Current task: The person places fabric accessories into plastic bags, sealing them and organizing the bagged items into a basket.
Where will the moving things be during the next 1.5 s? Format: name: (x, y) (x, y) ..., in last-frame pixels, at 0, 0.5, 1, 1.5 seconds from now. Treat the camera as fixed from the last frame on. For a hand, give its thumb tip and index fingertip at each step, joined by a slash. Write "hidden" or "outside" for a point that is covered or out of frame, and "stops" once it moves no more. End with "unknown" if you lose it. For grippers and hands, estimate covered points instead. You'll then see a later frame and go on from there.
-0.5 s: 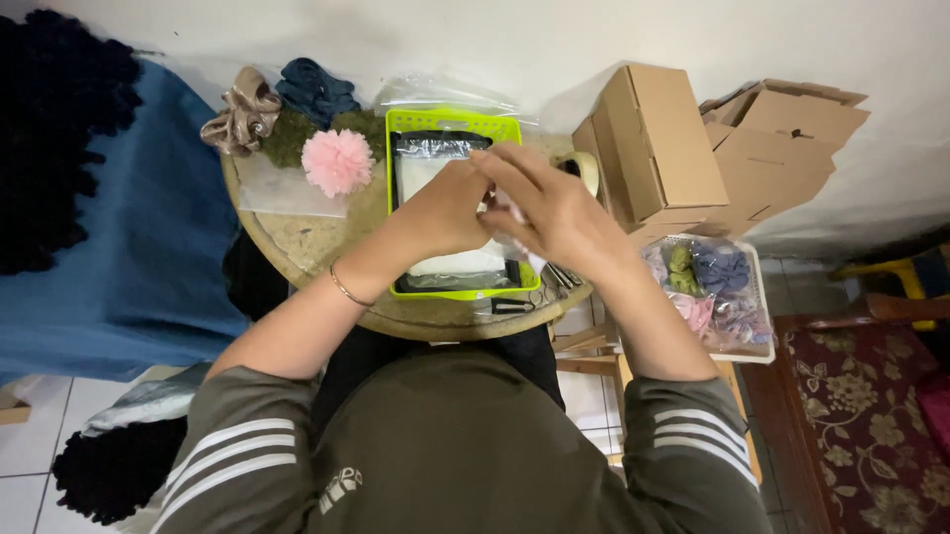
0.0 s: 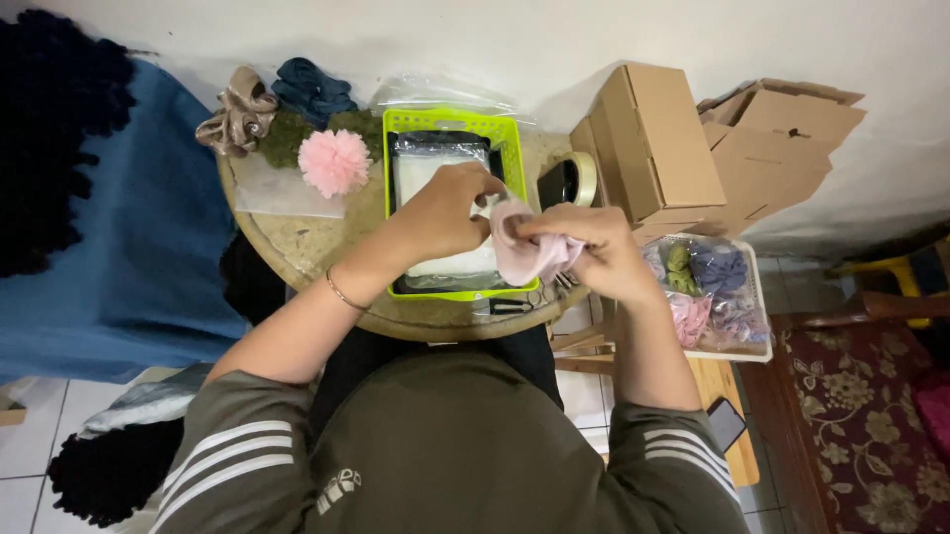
pale pink satin scrunchie: (531, 249) (511, 246) (615, 210) (572, 219)
small clear plastic bag: (488, 209) (507, 203) (522, 211) (502, 229)
left hand: (480, 218)/(502, 200) (496, 228)/(512, 202) (482, 231)/(509, 193) (494, 232)/(522, 188)
right hand: (542, 243)/(515, 227) (519, 253)/(498, 218) (629, 220)/(615, 201) (613, 223)/(591, 201)

